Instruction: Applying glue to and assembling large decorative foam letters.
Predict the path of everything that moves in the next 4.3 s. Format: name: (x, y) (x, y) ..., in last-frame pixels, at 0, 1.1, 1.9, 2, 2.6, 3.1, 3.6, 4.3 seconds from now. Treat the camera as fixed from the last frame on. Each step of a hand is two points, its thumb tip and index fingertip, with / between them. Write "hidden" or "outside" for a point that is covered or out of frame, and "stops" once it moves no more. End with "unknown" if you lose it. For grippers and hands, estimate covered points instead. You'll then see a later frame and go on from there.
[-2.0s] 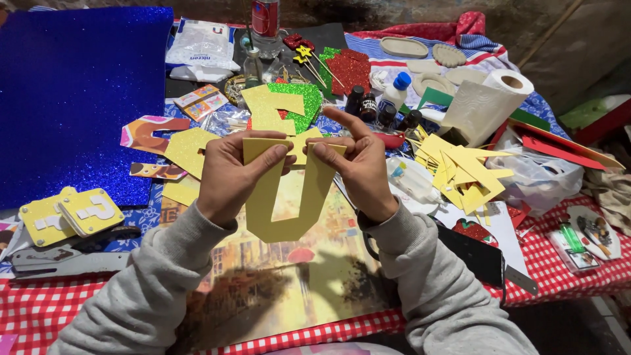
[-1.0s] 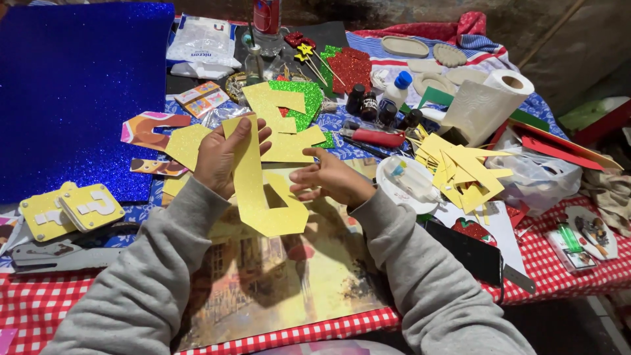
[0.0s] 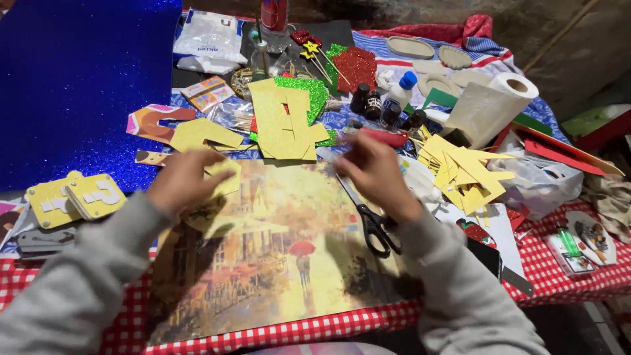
yellow foam letter S: (215, 170) (207, 163) (287, 231) (287, 231) (287, 231) (287, 231) (277, 241) (275, 233)
clear glue bottle with blue label: (418, 181) (418, 181) (418, 181) (418, 181) (398, 151) (248, 199) (243, 208) (241, 219)
left hand: (232, 173)/(221, 156) (225, 181)/(225, 150) (257, 201)/(254, 178) (282, 231)/(286, 213) (314, 316)/(317, 292) (314, 312)/(285, 271) (314, 317)/(281, 278) (313, 317)/(284, 317)
right hand: (334, 163)/(338, 150) (294, 219)/(304, 229) (340, 172)/(343, 174) (350, 169)/(360, 160) (397, 162)/(413, 143) (250, 225)/(242, 198) (254, 241)/(244, 213) (248, 253)/(245, 229)

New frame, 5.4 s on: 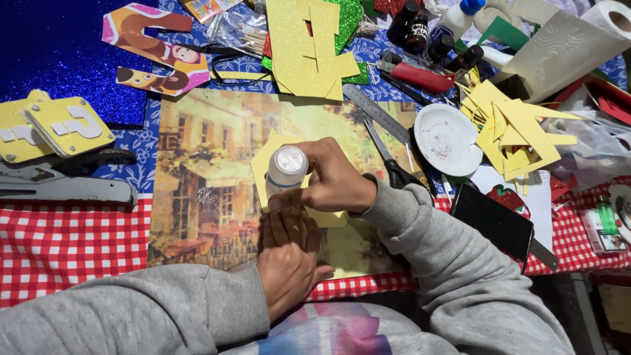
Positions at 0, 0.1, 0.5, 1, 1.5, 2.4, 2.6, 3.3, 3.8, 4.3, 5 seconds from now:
yellow foam letter S: (304, 181) (304, 182) (305, 183) (309, 189) (309, 189) (309, 189) (309, 189) (314, 181) (314, 182) (314, 184) (317, 189)
clear glue bottle with blue label: (286, 173) (288, 168) (289, 162) (274, 146) (266, 136) (284, 112) (299, 104) (304, 96) (290, 103) (303, 96) (317, 105)
left hand: (331, 273)/(299, 268) (332, 272)/(301, 259) (333, 273)/(302, 257) (336, 273)/(304, 242) (336, 274)/(309, 220) (336, 275)/(307, 216) (333, 267)/(303, 214) (300, 202)/(282, 206) stops
right hand: (277, 201)/(278, 180) (276, 201)/(277, 180) (272, 192)/(277, 167) (261, 176)/(262, 154) (251, 166)/(255, 143) (262, 138)/(268, 118) (275, 126)/(283, 111) (276, 119)/(285, 106) (267, 124)/(275, 108) (276, 116)/(286, 102) (289, 121)/(297, 106)

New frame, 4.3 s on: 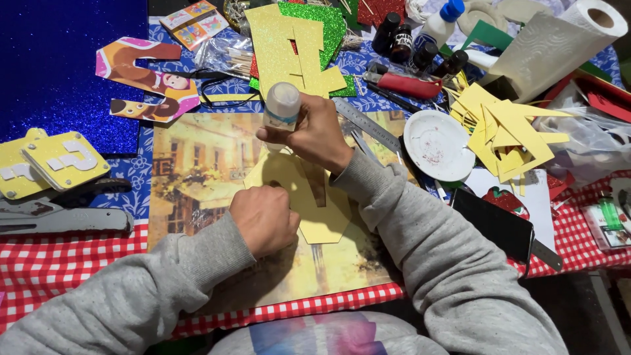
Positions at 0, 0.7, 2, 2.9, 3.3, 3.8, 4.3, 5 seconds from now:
clear glue bottle with blue label: (280, 113) (293, 119) (324, 159) (341, 188) (353, 184) (350, 181) (351, 147) (355, 143)
left hand: (290, 215)/(273, 216) (288, 219)/(272, 216) (300, 229)/(274, 212) stops
right hand: (258, 134)/(268, 119) (272, 138)/(280, 122) (300, 177)/(312, 168) (319, 208)/(327, 194) (331, 204)/(336, 190) (330, 196)/(336, 185) (326, 167)/(337, 154) (329, 159)/(340, 147)

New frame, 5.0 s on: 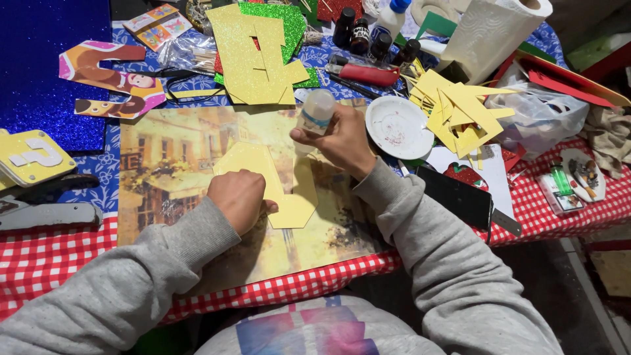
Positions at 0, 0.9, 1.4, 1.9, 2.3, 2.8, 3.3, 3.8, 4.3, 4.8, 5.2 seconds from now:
clear glue bottle with blue label: (314, 118) (326, 148) (327, 175) (311, 194) (292, 188) (287, 188) (279, 174) (276, 169) (271, 151) (262, 123) (249, 115)
left hand: (275, 212)/(247, 200) (273, 210)/(246, 201) (274, 211)/(246, 200) (275, 210)/(244, 200) (267, 206)/(247, 196) (265, 203)/(245, 195) (239, 193)/(237, 185) (237, 198)/(236, 187) (238, 194)/(243, 185) (236, 195)/(238, 191) (236, 195)/(236, 192)
right hand: (291, 135)/(301, 124) (307, 163)/(317, 152) (306, 196)/(313, 181) (292, 213)/(302, 195) (270, 213)/(282, 193) (266, 213)/(276, 194) (259, 200)/(268, 184) (258, 196)/(266, 182) (251, 175)/(261, 162) (241, 143)/(255, 136) (227, 135)/(240, 122)

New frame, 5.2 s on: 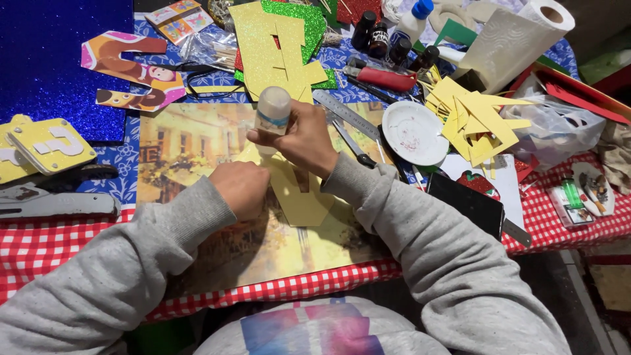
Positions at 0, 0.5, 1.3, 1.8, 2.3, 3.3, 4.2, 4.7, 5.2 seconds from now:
clear glue bottle with blue label: (271, 117) (285, 126) (292, 152) (308, 167) (322, 175) (340, 157) (334, 147) (345, 137) (352, 157)
left hand: (252, 196)/(251, 192) (253, 202)/(251, 196) (265, 200)/(257, 189) (274, 202)/(255, 187) stops
right hand: (249, 137)/(261, 124) (266, 141)/(276, 128) (270, 177)/(281, 161) (287, 188)/(298, 176) (301, 197)/(310, 181) (318, 177)/(326, 168) (313, 162)/(322, 151) (321, 154)/(333, 146) (328, 175)/(339, 166)

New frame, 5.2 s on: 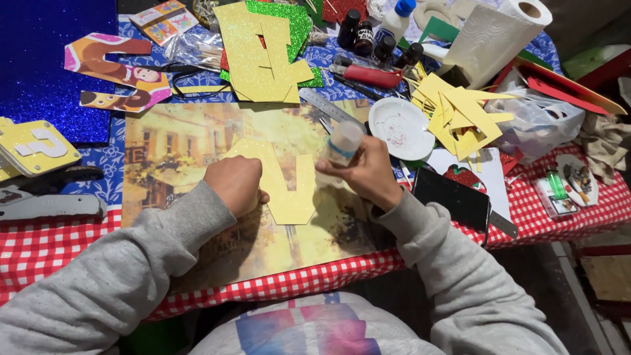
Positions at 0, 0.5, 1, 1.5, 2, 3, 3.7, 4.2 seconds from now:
yellow foam letter S: (271, 180) (271, 182) (274, 179) (269, 181) (268, 181) (270, 183) (274, 197) (276, 199)
clear glue bottle with blue label: (341, 149) (325, 118) (364, 107) (262, 126) (248, 125) (243, 126) (233, 153) (221, 152)
left hand: (266, 201)/(246, 185) (266, 200)/(245, 186) (266, 191)/(246, 180) (253, 239)/(238, 213) (246, 235)/(233, 215) (241, 233)/(231, 216) (239, 240)/(224, 242) (234, 245)/(225, 241)
right hand: (318, 168)/(329, 159) (303, 131)/(314, 121) (377, 90)/(358, 97) (242, 152)/(248, 130) (228, 147)/(239, 136) (223, 151)/(236, 134) (215, 179)/(222, 156) (202, 180)/(213, 156)

